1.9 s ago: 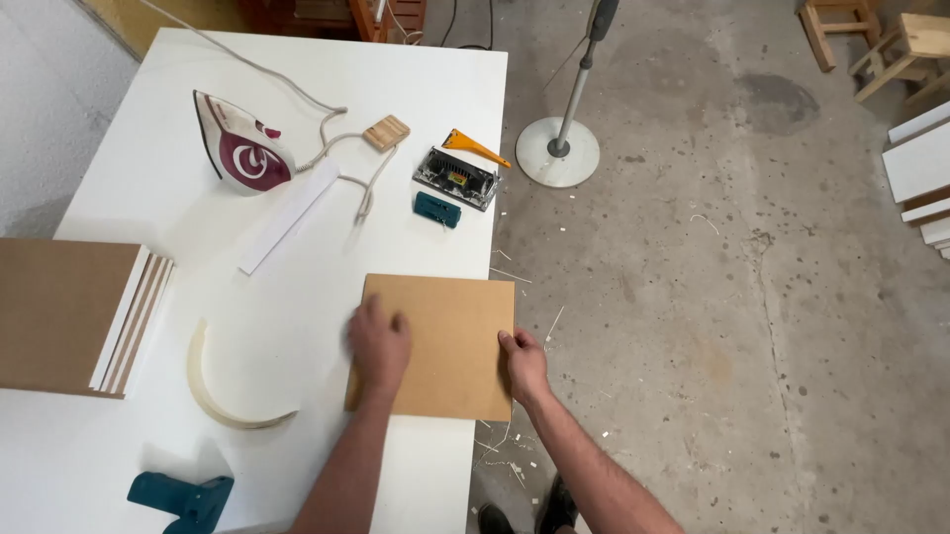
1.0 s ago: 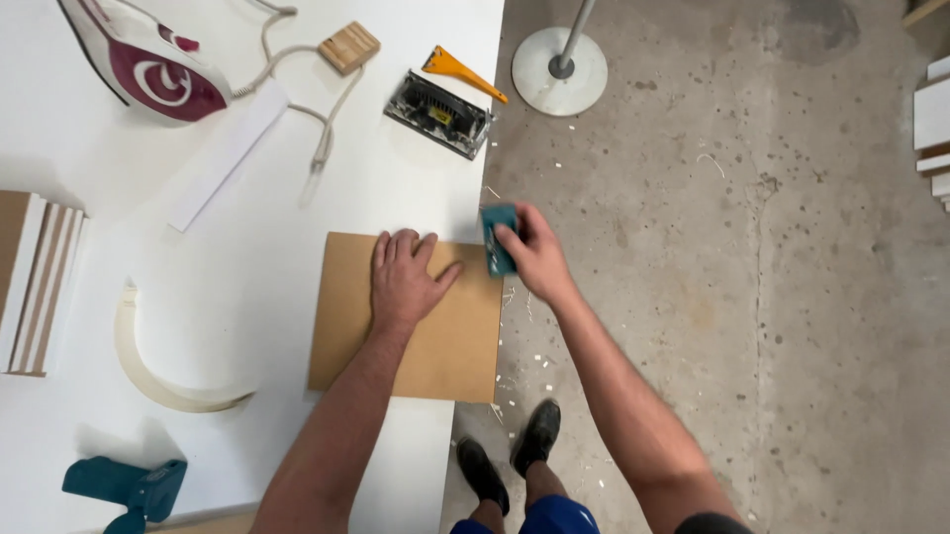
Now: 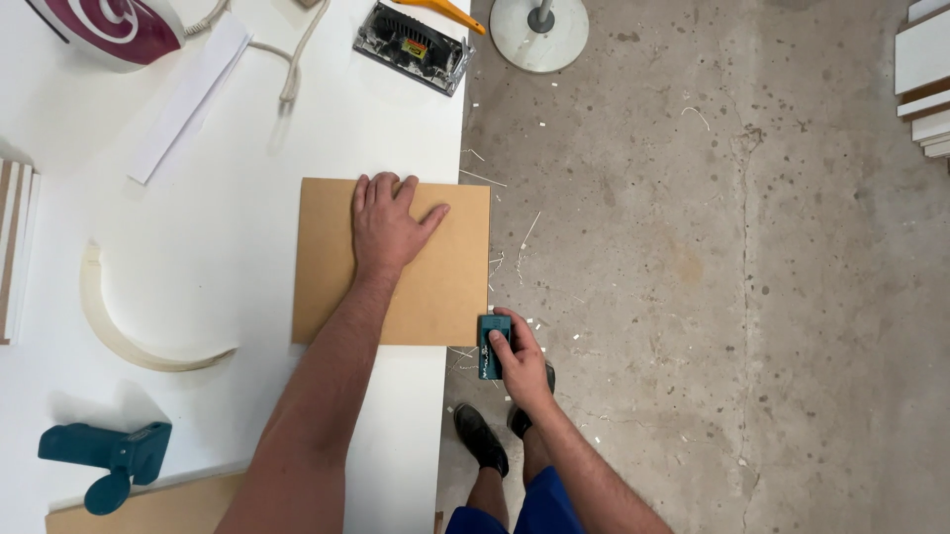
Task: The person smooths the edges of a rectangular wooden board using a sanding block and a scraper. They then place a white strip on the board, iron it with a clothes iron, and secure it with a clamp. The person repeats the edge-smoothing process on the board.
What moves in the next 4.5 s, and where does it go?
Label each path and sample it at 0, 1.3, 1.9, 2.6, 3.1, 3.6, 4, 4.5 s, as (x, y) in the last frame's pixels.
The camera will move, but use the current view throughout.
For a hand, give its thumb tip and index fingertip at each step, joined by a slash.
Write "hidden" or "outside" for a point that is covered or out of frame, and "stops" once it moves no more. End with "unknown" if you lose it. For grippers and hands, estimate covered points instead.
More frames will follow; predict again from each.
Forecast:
small teal edge trimmer: (494, 347) (556, 255) (496, 350) (512, 123) (347, 101) stops
black-handled sanding block: (413, 49) (413, 49) (413, 49) (413, 49) (413, 49) (502, 194) (491, 323) (483, 305)
right hand: (493, 336)/(496, 311) (560, 232)/(557, 212) (497, 335)/(496, 317) (519, 110)/(522, 108) (356, 70)/(363, 67) (514, 174)/(515, 168) (501, 311)/(503, 306) (489, 294)/(499, 297)

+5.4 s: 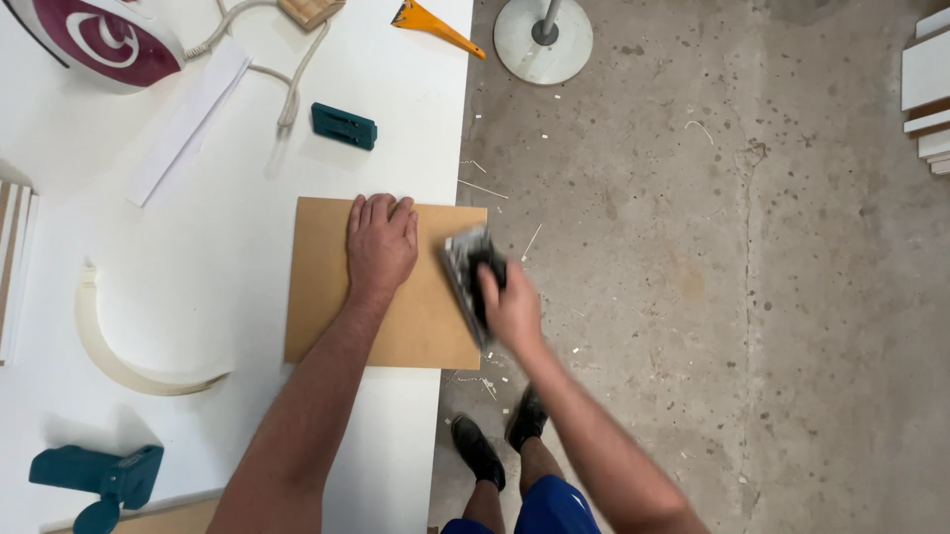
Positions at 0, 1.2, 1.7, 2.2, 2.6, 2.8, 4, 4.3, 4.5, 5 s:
black-handled sanding block: (475, 282) (472, 324) (477, 248) (491, 236) (479, 238) (475, 353) (407, 103) stops
orange scraper: (435, 27) (435, 27) (435, 27) (435, 27) (435, 27) (435, 27) (437, 21) (504, 219) (494, 386) (465, 412)
right hand: (481, 268)/(494, 272) (475, 317)/(492, 323) (481, 234)/(495, 239) (497, 217)/(501, 219) (490, 234)/(495, 235) (482, 349)/(493, 339) (444, 33)/(451, 34) (499, 225)/(496, 235) (490, 386)/(479, 384) (459, 409)/(452, 413)

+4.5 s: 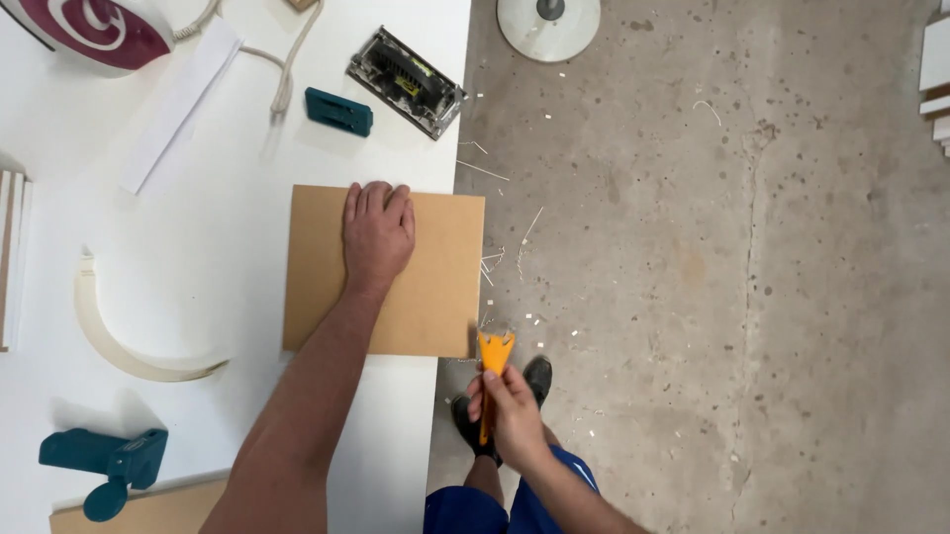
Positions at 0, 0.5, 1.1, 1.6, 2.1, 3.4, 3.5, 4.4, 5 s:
rectangular wooden board: (386, 271) (382, 277) (383, 274) (385, 272) (385, 272) (389, 294) (389, 294) (388, 280) (382, 275)
orange scraper: (493, 372) (464, 399) (475, 304) (534, 182) (506, 217) (554, 377) (561, 394) (540, 388) (525, 175)
left hand: (405, 202)/(404, 190) (405, 205)/(404, 190) (408, 203)/(405, 190) (410, 202)/(407, 190) (408, 202)/(405, 190) (552, 383)/(531, 331) (580, 376)/(573, 350) (405, 232)/(368, 200) (413, 235)/(373, 202)
right hand: (489, 372)/(478, 370) (458, 394)/(452, 397) (473, 296)/(462, 301) (524, 177)/(519, 184) (476, 215)/(486, 226) (527, 372)/(532, 357) (533, 375)/(537, 359) (506, 380)/(513, 382) (500, 166)/(503, 179)

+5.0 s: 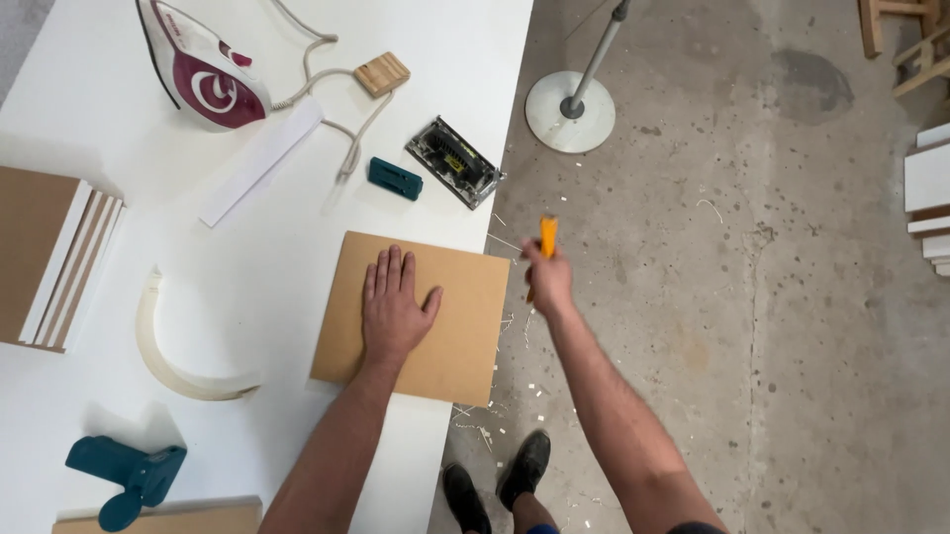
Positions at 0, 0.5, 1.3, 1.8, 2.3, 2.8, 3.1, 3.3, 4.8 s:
black-handled sanding block: (454, 162) (454, 162) (494, 402) (495, 389) (483, 394) (491, 353) (496, 389) (515, 284) (489, 398)
orange scraper: (545, 248) (463, 99) (469, 108) stops
right hand: (523, 238)/(524, 250) (461, 110)/(474, 107) (504, 394)/(506, 385) (505, 379)/(508, 375) (485, 389)/(494, 389) (495, 340)/(505, 345) (502, 373)/(503, 378) (523, 262)/(521, 265) (500, 382)/(501, 394)

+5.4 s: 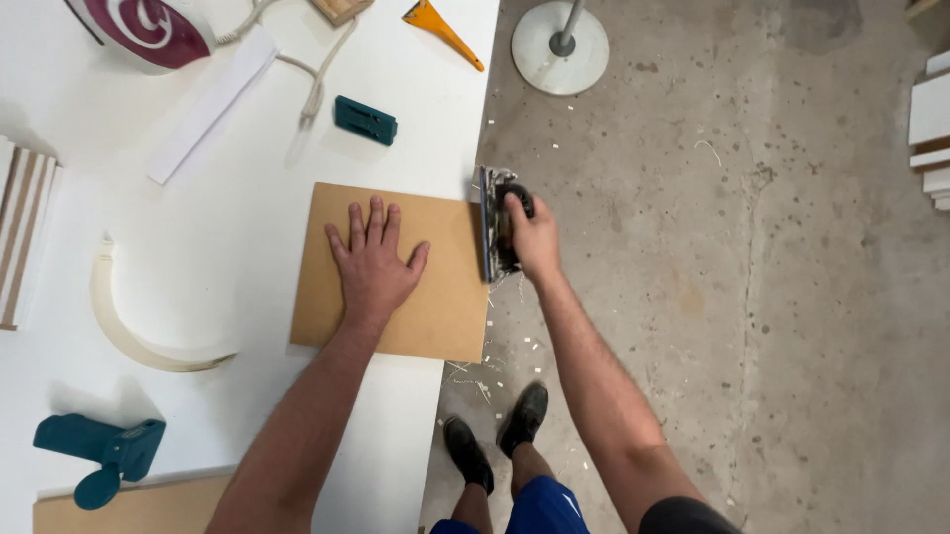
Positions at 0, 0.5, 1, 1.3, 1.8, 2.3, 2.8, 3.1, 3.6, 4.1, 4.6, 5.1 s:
rectangular wooden board: (395, 271) (394, 271) (398, 272) (398, 271) (400, 289) (391, 188) (405, 259) (403, 280) stops
black-handled sanding block: (502, 223) (485, 215) (522, 142) (577, 296) (611, 411) (605, 415) (562, 417) (515, 375) (508, 233) (512, 232) (499, 254) (486, 299)
left hand: (426, 243)/(396, 207) (422, 241)/(393, 207) (421, 242)/(393, 208) (434, 263)/(417, 236) (466, 372)/(480, 319) (482, 143)/(434, 105) (475, 207)/(460, 168) (463, 249)/(435, 199) (459, 245)/(436, 203) (454, 239)/(435, 201) (449, 234)/(435, 200) (438, 232)/(436, 201)
right hand: (508, 197)/(509, 207) (489, 189)/(500, 201) (521, 115)/(538, 129) (576, 289)/(579, 285) (610, 400)/(610, 400) (603, 404)/(603, 409) (568, 398)/(563, 392) (518, 359)/(520, 354) (509, 212)/(513, 213) (517, 207)/(515, 221) (500, 232)/(507, 234) (489, 284)/(503, 286)

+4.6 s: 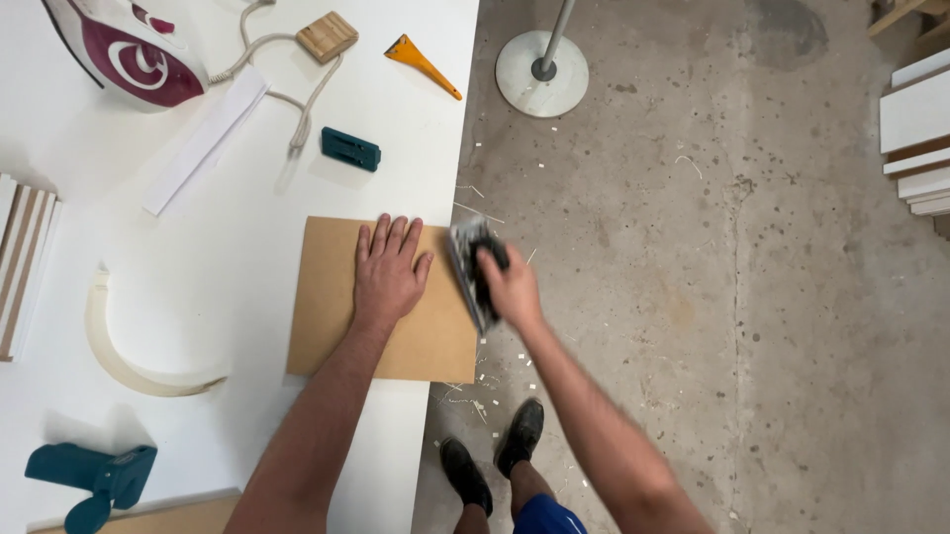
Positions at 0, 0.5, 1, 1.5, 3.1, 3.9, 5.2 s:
rectangular wooden board: (386, 298) (389, 300) (387, 302) (388, 300) (386, 280) (287, 257) (275, 281)
black-handled sanding block: (479, 273) (467, 316) (483, 337) (470, 356) outside stops
left hand: (432, 255)/(419, 222) (422, 253)/(420, 223) (421, 254)/(419, 224) (424, 254)/(421, 223) (462, 291)/(448, 282) (262, 217)/(249, 243) (275, 308)/(252, 334)
right hand: (480, 252)/(488, 254) (470, 302)/(484, 304) (488, 312)/(490, 318) (471, 349)/(486, 352) (476, 197)/(456, 198) (280, 225)/(247, 200) (295, 238)/(229, 236)

